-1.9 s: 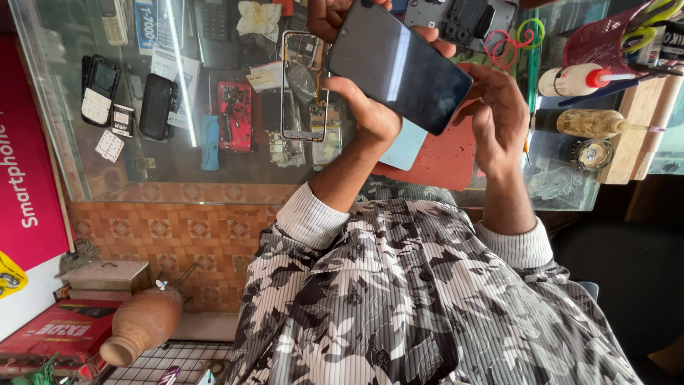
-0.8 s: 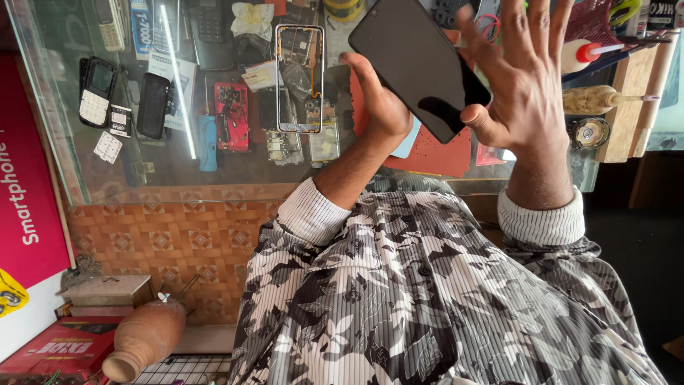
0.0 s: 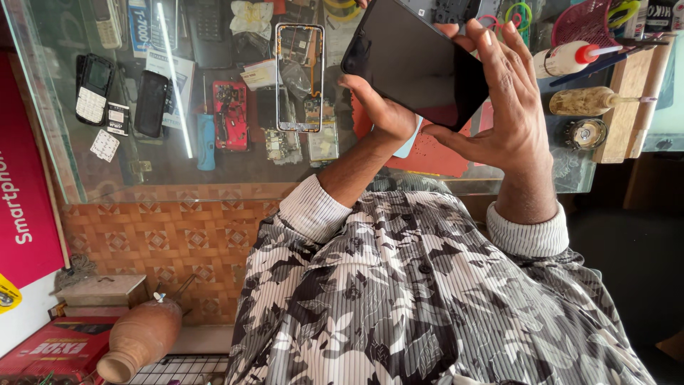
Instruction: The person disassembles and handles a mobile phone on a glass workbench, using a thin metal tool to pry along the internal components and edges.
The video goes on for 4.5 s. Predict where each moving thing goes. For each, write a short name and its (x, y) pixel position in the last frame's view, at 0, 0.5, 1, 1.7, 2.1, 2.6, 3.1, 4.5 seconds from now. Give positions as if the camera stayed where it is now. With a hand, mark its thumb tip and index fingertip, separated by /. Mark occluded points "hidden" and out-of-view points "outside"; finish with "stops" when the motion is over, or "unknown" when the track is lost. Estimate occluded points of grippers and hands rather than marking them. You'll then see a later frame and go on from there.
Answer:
black touchscreen smartphone: (417, 64) (414, 61) (425, 70) (424, 73) (424, 71) (434, 77) (435, 79) (455, 89)
left hand: (352, 84)/(392, 57) (361, 82)/(377, 45) (344, 83)/(452, 54) (353, 77)/(428, 50) (345, 75)/(457, 55) (357, 74)/(458, 55) (353, 73)/(422, 40) (393, 57)/(486, 60)
right hand: (425, 128)/(484, 32) (414, 169)/(433, 78) (497, 120)/(522, 7) (460, 141)/(495, 30) (426, 194)/(445, 101) (492, 124)/(548, 26) (454, 146)/(502, 48) (542, 176)/(542, 54)

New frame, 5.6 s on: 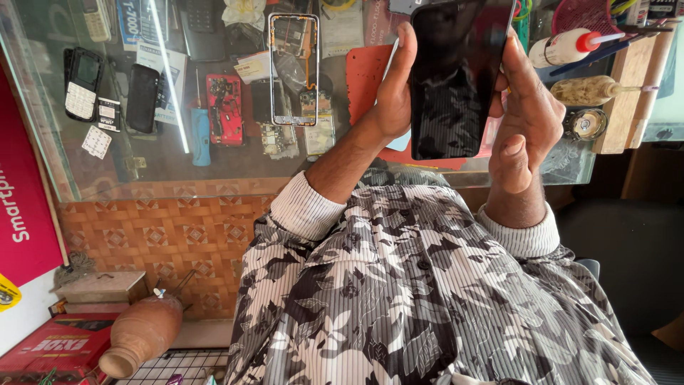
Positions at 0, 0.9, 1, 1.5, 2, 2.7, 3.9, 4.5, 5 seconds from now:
black touchscreen smartphone: (457, 77) (466, 68) (466, 69) (455, 66) (456, 69) (456, 72) (445, 77) (447, 80) (442, 82)
left hand: (401, 33)/(483, 42) (424, 76)/(422, 37) (417, 71)/(416, 33) (396, 27)/(481, 42) (400, 26)/(465, 18) (416, 76)/(412, 42) (394, 60)/(421, 52) (401, 71)/(433, 65) (389, 63)/(411, 54)
right hand: (518, 146)/(516, 41) (436, 92)/(520, 52) (454, 79)/(521, 49) (523, 67)/(507, 54) (491, 83)/(513, 52) (453, 81)/(511, 57) (489, 73)/(494, 70) (420, 113)/(492, 76) (496, 77)/(490, 71)

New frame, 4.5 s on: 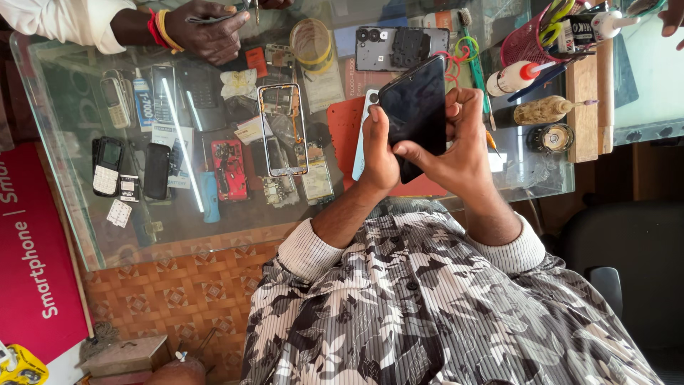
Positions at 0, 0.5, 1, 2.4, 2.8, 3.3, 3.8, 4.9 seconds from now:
black touchscreen smartphone: (415, 115) (411, 117) (415, 115) (402, 107) (416, 109) (414, 110) (411, 110) (408, 109)
left hand: (375, 113)/(404, 104) (365, 107)/(384, 97) (381, 118)/(393, 123) (340, 102)/(379, 80) (360, 120)/(388, 96) (347, 110)/(402, 96) (361, 99)/(413, 89) (370, 89)/(395, 80)
right hand: (394, 147)/(450, 108) (452, 109)/(448, 104) (392, 154)/(450, 106) (432, 149)/(452, 85) (382, 145)/(450, 67) (463, 90)/(513, 43) (467, 126)/(466, 78) (435, 137)/(394, 119)

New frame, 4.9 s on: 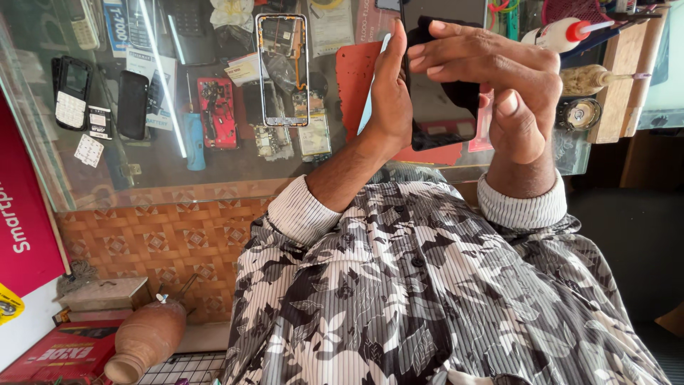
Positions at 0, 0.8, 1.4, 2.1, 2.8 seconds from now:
black touchscreen smartphone: (442, 64) (443, 63) (441, 59) (439, 58) (423, 31)
left hand: (392, 36)/(421, 28) (390, 24)/(467, 37) (403, 56)/(399, 19) (390, 33)/(432, 28) (365, 29)/(418, 8)
right hand: (500, 98)/(436, 72) (527, 92)/(507, 39) (443, 111)/(430, 81) (474, 100)/(459, 79) (426, 99)/(476, 20)

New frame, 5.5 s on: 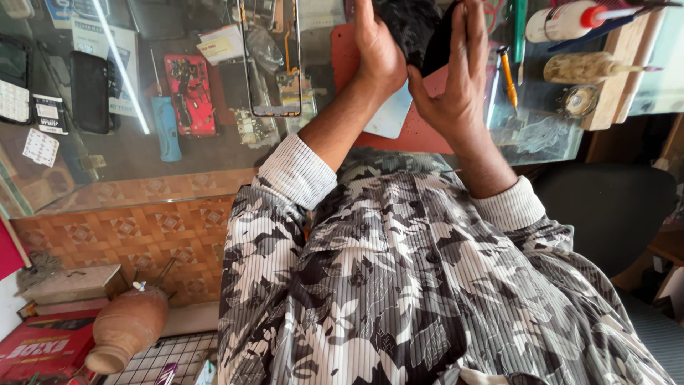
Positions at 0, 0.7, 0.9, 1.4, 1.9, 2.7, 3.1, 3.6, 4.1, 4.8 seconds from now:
black touchscreen smartphone: (419, 24) outside (500, 10) outside outside outside outside outside hidden hidden
light blue smartphone: (391, 105) (391, 105) (391, 105) (447, 76) (443, 71) (460, 92) (451, 97) (425, 100) (410, 94) (410, 92)
thin metal pry tool: hidden hidden hidden hidden hidden hidden (547, 64) (522, 89) (499, 89) (557, 86)
left hand: outside outside outside (455, 91)/(387, 17) (429, 90)/(390, 42) (419, 110)/(402, 43) (408, 120)/(402, 54) (415, 101)/(386, 33) (401, 91)/(376, 45) (394, 86)/(373, 41)
right hand: (416, 71)/(461, 13) (429, 61)/outside (456, 69)/outside outside outside (538, 75)/(542, 79) (548, 81)/(556, 82) (540, 100)/(538, 111) (531, 101)/(532, 109) (567, 84)/(568, 92)

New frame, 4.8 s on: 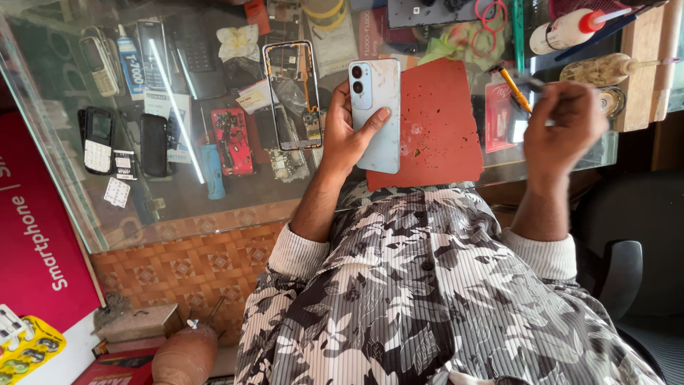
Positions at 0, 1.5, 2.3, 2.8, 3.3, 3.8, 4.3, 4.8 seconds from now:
light blue smartphone: (376, 115) (400, 142) (418, 153) (416, 151) (424, 158) (428, 161) (425, 160) (426, 192)
thin metal pry tool: (545, 89) (545, 136) (567, 186) (562, 193) (530, 233) (563, 178) (561, 136) (568, 184)
left hand: (386, 113)/(364, 80) (410, 126)/(377, 88) (441, 152)/(408, 144) (434, 148)/(404, 146) (449, 159)/(409, 155) (451, 163)/(412, 159) (451, 157)/(418, 152) (444, 173)/(412, 171)
right hand: (554, 85)/(557, 92) (491, 132)/(493, 127) (506, 149)/(526, 151) (498, 142)/(513, 150) (484, 165)/(495, 168) (500, 137)/(513, 146) (505, 127)/(523, 127) (522, 170)/(542, 154)

